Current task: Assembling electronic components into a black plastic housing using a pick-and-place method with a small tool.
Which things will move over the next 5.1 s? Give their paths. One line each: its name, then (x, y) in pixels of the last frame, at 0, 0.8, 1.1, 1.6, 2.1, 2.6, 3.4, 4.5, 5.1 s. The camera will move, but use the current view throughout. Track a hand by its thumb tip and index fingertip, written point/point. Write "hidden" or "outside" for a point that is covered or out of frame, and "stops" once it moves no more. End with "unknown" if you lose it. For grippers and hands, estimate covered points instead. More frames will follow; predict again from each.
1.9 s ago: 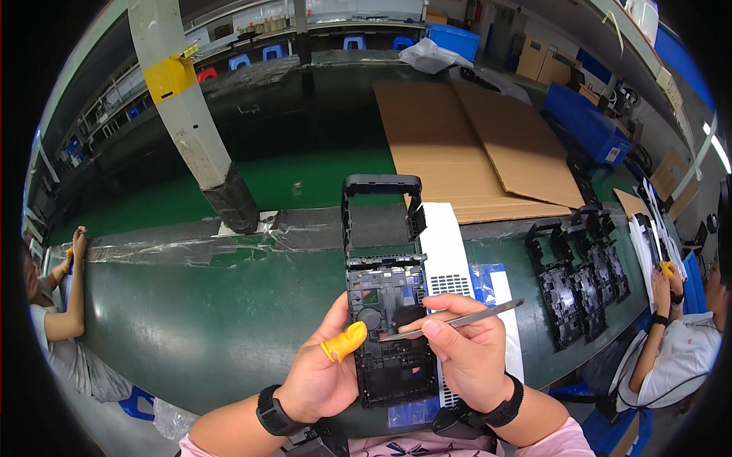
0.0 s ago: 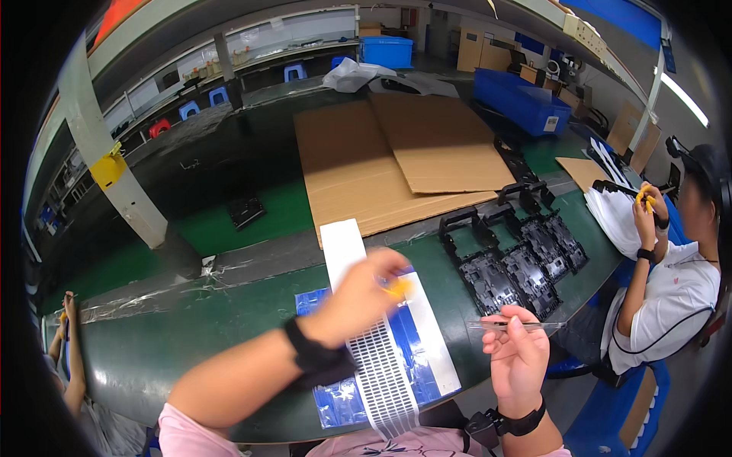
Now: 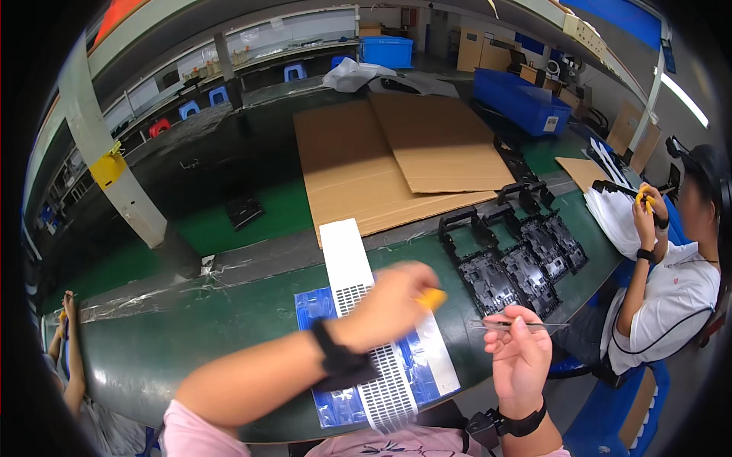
metal tweezers: (519, 327) (436, 303) (413, 263) (417, 268) (395, 293) (342, 348) (349, 351) (407, 274) (349, 347)
black plastic housing: (482, 271) (279, 282) (257, 309) (261, 307) (267, 319) (269, 321) (269, 318) (256, 319) (260, 335)
left hand: (438, 297)/(432, 286) (257, 277)/(266, 260) (236, 307)/(244, 294) (239, 309)/(249, 294) (255, 321)/(262, 304) (259, 329)/(269, 307) (296, 380)/(272, 310) (245, 323)/(266, 310) (258, 337)/(284, 327)
right hand: (520, 320)/(511, 308) (411, 309)/(409, 300) (389, 273)/(392, 266) (395, 277)/(397, 268) (370, 309)/(369, 291) (321, 358)/(319, 340) (323, 362)/(321, 341) (386, 285)/(383, 275) (326, 358)/(324, 340)

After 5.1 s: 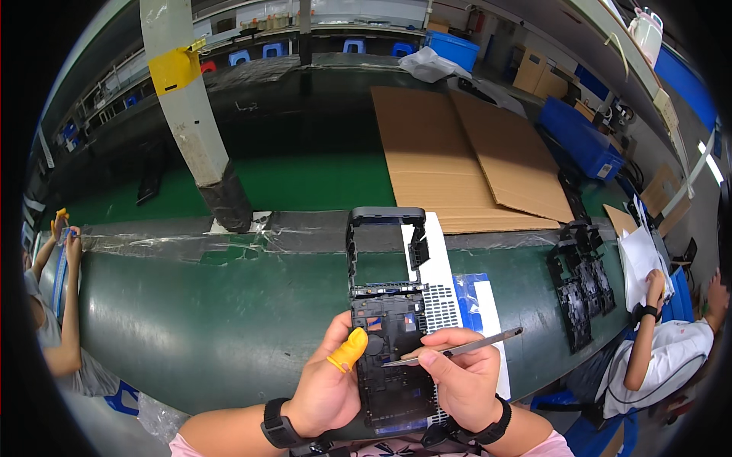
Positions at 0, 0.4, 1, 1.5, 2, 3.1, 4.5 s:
metal tweezers: (454, 350) (449, 348) (537, 338) (623, 373) (612, 374) (488, 281) (451, 354)
black plastic housing: (391, 332) (387, 330) (378, 229) (181, 181) stops
black plastic housing: (572, 304) (572, 304) (572, 304) (577, 310) (524, 272) (326, 286) (375, 314)
left hand: (355, 328)/(377, 317) (352, 330)/(374, 316) (334, 223)/(354, 215) (585, 301)/(560, 309) (507, 263)/(498, 244) (295, 276)/(309, 266) (352, 317)/(365, 299)
right hand: (426, 359)/(426, 338) (419, 356)/(418, 334) (528, 340)/(527, 321) (623, 370)/(626, 358) (615, 373)/(619, 357) (465, 284)/(464, 275) (421, 364)/(421, 343)

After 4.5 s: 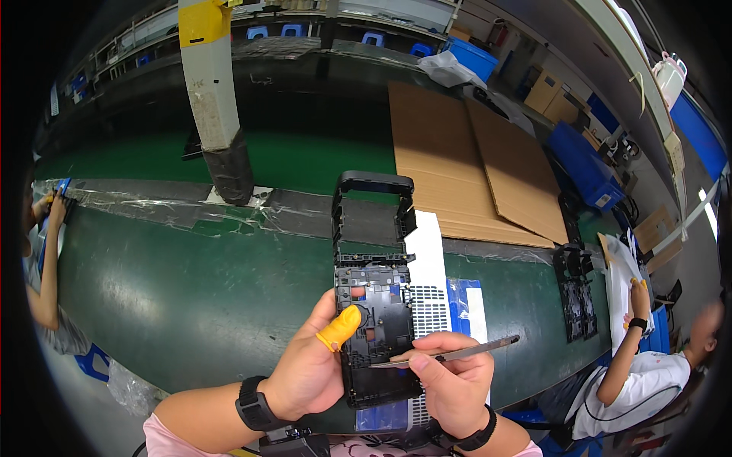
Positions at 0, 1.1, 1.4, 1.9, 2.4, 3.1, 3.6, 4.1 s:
metal tweezers: (446, 355) (482, 297) (477, 295) (456, 348) (450, 348) (448, 346) stops
black plastic housing: (375, 306) (386, 293) (380, 292) (399, 325) (392, 325) (390, 323) (394, 330) (387, 326)
left hand: (353, 307)/(366, 290) (346, 303)/(352, 276) (325, 287)/(345, 282) (360, 319)/(381, 304) (358, 318)/(379, 305) stops
right hand: (415, 363)/(417, 341) (462, 295)/(461, 286) (457, 296)/(457, 286) (426, 357)/(427, 334) (421, 355)/(422, 333) (421, 351)/(419, 331) (419, 347)/(418, 326) (419, 347)/(418, 325)

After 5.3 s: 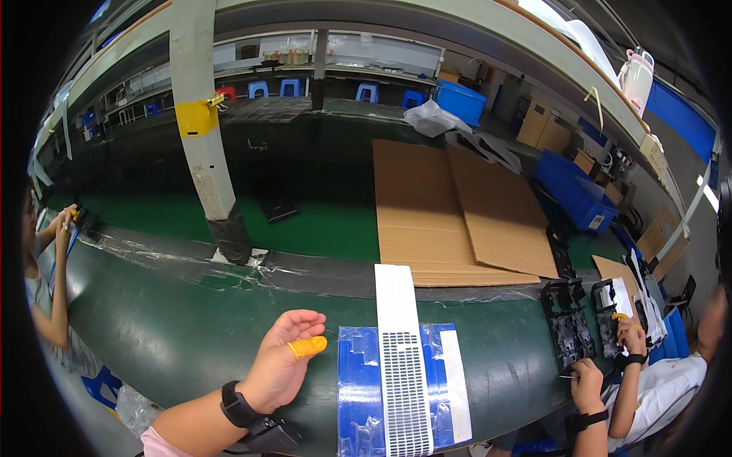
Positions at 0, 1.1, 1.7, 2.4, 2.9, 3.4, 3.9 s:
metal tweezers: (572, 377) (446, 323) (445, 329) (401, 390) (395, 390) (392, 387) (404, 388)
black plastic housing: (565, 332) (320, 349) (323, 333) (336, 352) (330, 351) (330, 349) (337, 347)
left hand: (318, 339)/(315, 315) (313, 346)/(318, 332) (298, 334)/(312, 325) (318, 352)/(336, 342) (313, 354)/(332, 343) (311, 351)/(329, 339) (344, 400)/(339, 338)
right hand: (580, 374)/(576, 366) (422, 323)/(417, 322) (420, 328)/(421, 323) (369, 396)/(369, 382) (367, 395)/(369, 380) (365, 391)/(365, 377) (372, 392)/(372, 378)

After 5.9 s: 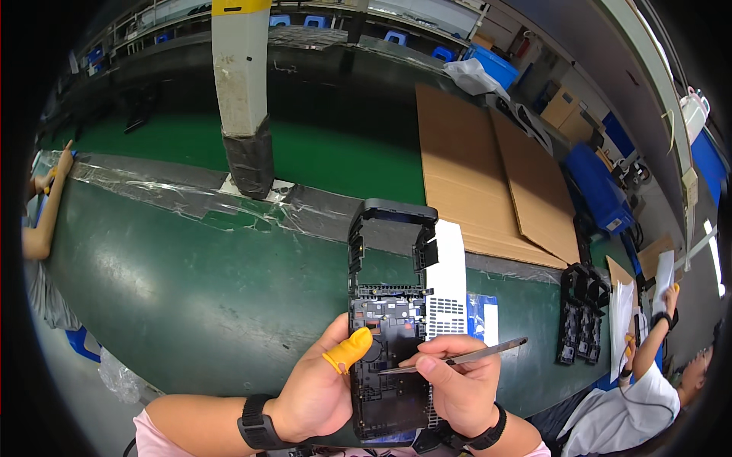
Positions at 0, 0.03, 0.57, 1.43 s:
black plastic housing: (391, 335) (392, 335) (391, 334) (408, 343)
left hand: (366, 330)/(387, 313) (368, 331)/(387, 314) (367, 334)/(385, 314) (383, 344)/(397, 316)

